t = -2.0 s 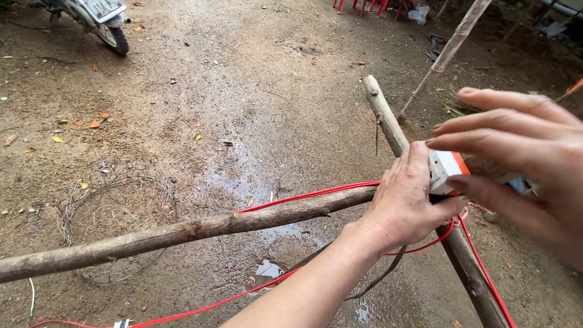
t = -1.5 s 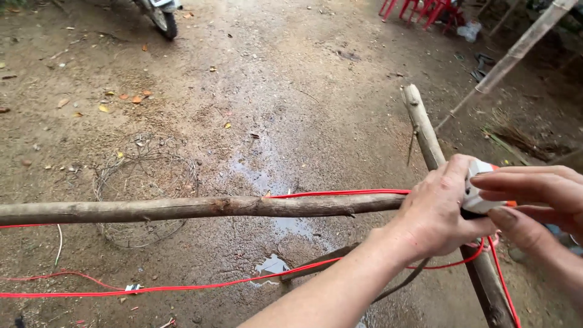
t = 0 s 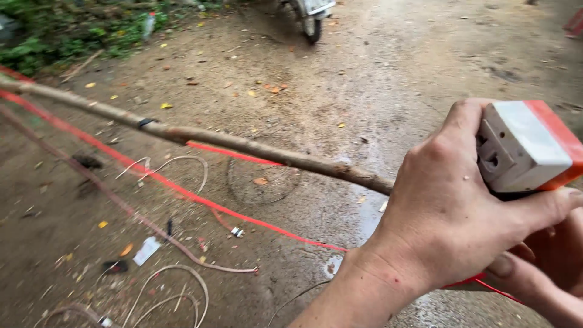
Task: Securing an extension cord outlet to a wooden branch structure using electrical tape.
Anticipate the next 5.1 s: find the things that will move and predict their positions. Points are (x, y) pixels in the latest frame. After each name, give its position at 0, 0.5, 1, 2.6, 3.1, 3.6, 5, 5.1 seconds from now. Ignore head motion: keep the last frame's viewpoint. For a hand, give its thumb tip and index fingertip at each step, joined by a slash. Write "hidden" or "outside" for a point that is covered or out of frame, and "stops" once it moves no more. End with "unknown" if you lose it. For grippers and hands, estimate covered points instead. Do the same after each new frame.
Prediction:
white and orange extension outlet with cord: (527, 146) (212, 150) outside (75, 54) outside outside (165, 203) (159, 205)
strip of black electrical tape: (169, 228) (169, 228) (169, 228) (169, 228) (169, 228) (169, 228) (162, 237) (163, 234)
left hand: (573, 197)/(516, 136) (162, 236)/(260, 132) outside/(23, 258) unknown

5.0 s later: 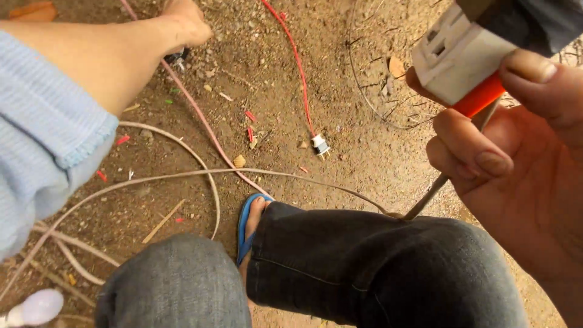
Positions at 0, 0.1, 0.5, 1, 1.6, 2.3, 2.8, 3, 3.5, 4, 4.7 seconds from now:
white and orange extension outlet with cord: (501, 36) (511, 28) hidden hidden hidden hidden hidden hidden hidden hidden hidden
strip of black electrical tape: (178, 56) (186, 53) outside hidden hidden hidden hidden hidden hidden hidden hidden
left hand: (204, 38)/(205, 28) (197, 33)/(208, 23) (24, 272)/(16, 253) unknown
right hand: (517, 73)/(487, 71) (519, 76)/(471, 66) unknown

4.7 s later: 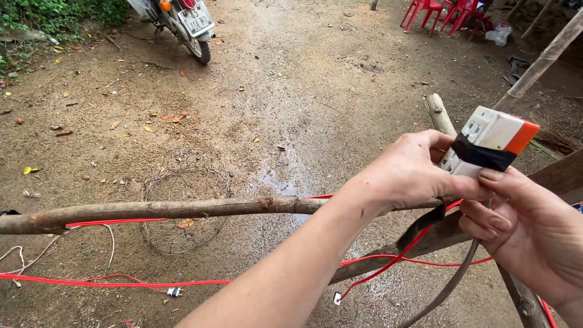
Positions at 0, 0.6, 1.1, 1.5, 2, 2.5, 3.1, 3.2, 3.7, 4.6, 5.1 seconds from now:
white and orange extension outlet with cord: (487, 148) (490, 138) (408, 127) (402, 131) (486, 138) (419, 118) hidden hidden hidden hidden hidden
strip of black electrical tape: (421, 226) (416, 233) (334, 249) (325, 247) (396, 240) outside hidden hidden hidden hidden hidden
left hand: (481, 192)/(465, 149) (477, 192)/(462, 142) (393, 198)/(379, 129) (395, 197)/(381, 136) (489, 201)/(456, 141) (443, 194)/(409, 114) unknown
right hand: (486, 176)/(475, 164) (488, 174)/(458, 148) (416, 175)/(383, 162) (408, 197)/(370, 183) (397, 274)/(376, 272) (388, 275)/(358, 240) outside unknown

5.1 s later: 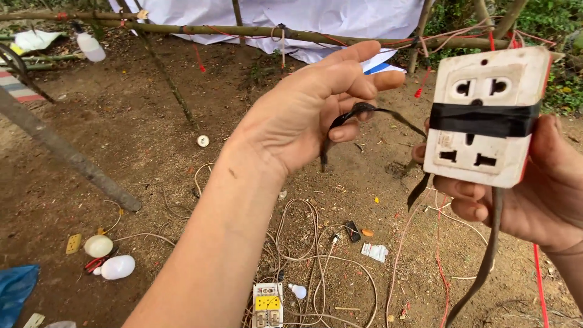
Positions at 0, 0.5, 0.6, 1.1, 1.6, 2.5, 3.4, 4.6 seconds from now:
white and orange extension outlet with cord: (486, 118) (445, 87) (440, 92) (430, 106) (414, 125) (426, 129) (396, 143) (397, 124)
strip of black electrical tape: (387, 113) (319, 132) (313, 127) (295, 119) (292, 145) (301, 172) (289, 173) (300, 161)
left hand: (367, 97)/(381, 47) (240, 137)/(270, 89) (230, 131)/(255, 84) (207, 89)/(213, 55) (214, 124)/(224, 106) (215, 178)/(240, 151) (214, 162)/(208, 146) (228, 159)/(214, 134)
right hand: (543, 119)/(434, 118) (467, 105)/(407, 100) (461, 108)/(404, 104) (471, 111)/(413, 108) (443, 127)/(397, 119) (455, 125)/(410, 133) (428, 148)/(390, 130) (426, 130)/(393, 117)

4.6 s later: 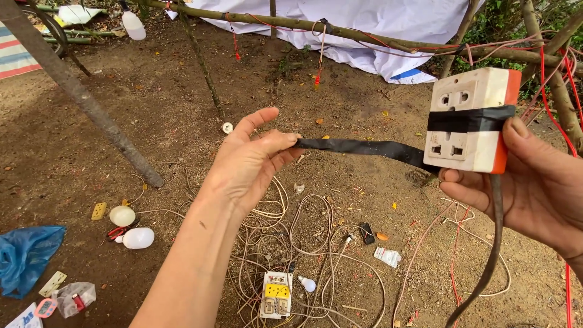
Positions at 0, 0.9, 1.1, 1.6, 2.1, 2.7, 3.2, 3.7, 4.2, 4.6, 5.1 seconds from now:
white and orange extension outlet with cord: (471, 120) (486, 116) (475, 123) (486, 137) (498, 135) (512, 125) (497, 139) (516, 136) (520, 133) (485, 149) (480, 150)
strip of black electrical tape: (364, 148) (386, 155) (424, 176) (424, 177) (404, 159) (420, 157) (437, 152) (419, 190) (416, 202) (415, 161) (426, 169)
left hand: (293, 138)/(278, 114) (277, 133)/(281, 119) (353, 144)/(353, 89) (424, 189)/(434, 155) (414, 172)/(410, 130) (382, 179)/(384, 147) (443, 165)/(434, 159) (360, 168)/(342, 124) (438, 204)/(435, 239) (429, 169)/(436, 196) (437, 178)/(436, 212)
right hand: (507, 128)/(463, 114) (520, 120)/(473, 113) (513, 126)/(463, 117) (527, 142)/(473, 134) (544, 139)/(463, 134) (560, 128)/(472, 125) (544, 145)/(469, 138) (566, 145)/(476, 135) (573, 134)/(471, 139) (534, 148)/(455, 150) (523, 149)/(455, 149)

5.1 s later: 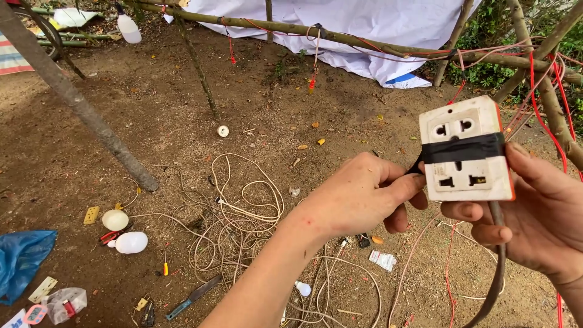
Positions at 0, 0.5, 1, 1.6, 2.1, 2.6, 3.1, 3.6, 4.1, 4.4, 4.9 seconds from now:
white and orange extension outlet with cord: (465, 150) (505, 126) (439, 162) (480, 145) (436, 165) (455, 161) (437, 157) (442, 161) (453, 163) (450, 160) (490, 149)
strip of black electrical tape: (414, 169) (403, 190) (387, 211) (392, 209) (382, 203) (388, 207) (362, 217) (370, 210) (381, 208) (382, 199) (375, 191)
left hand: (423, 178)/(422, 212) (349, 246)/(346, 268) (393, 212)/(384, 177) (350, 261)/(354, 280) (316, 259)/(315, 208) (373, 244)/(374, 270) (287, 297)/(283, 322) (315, 223)/(309, 190) (346, 162)/(342, 144) (395, 192)/(396, 151) (375, 184)/(384, 156)
right hand: (506, 149)/(442, 150) (543, 128)/(475, 122) (477, 165)/(428, 162) (518, 149)/(458, 141) (473, 167)/(422, 164) (494, 164)/(431, 159) (473, 161)/(421, 153) (480, 165)/(428, 160) (493, 170)/(439, 162) (493, 166)/(435, 162) (534, 157)/(461, 143)

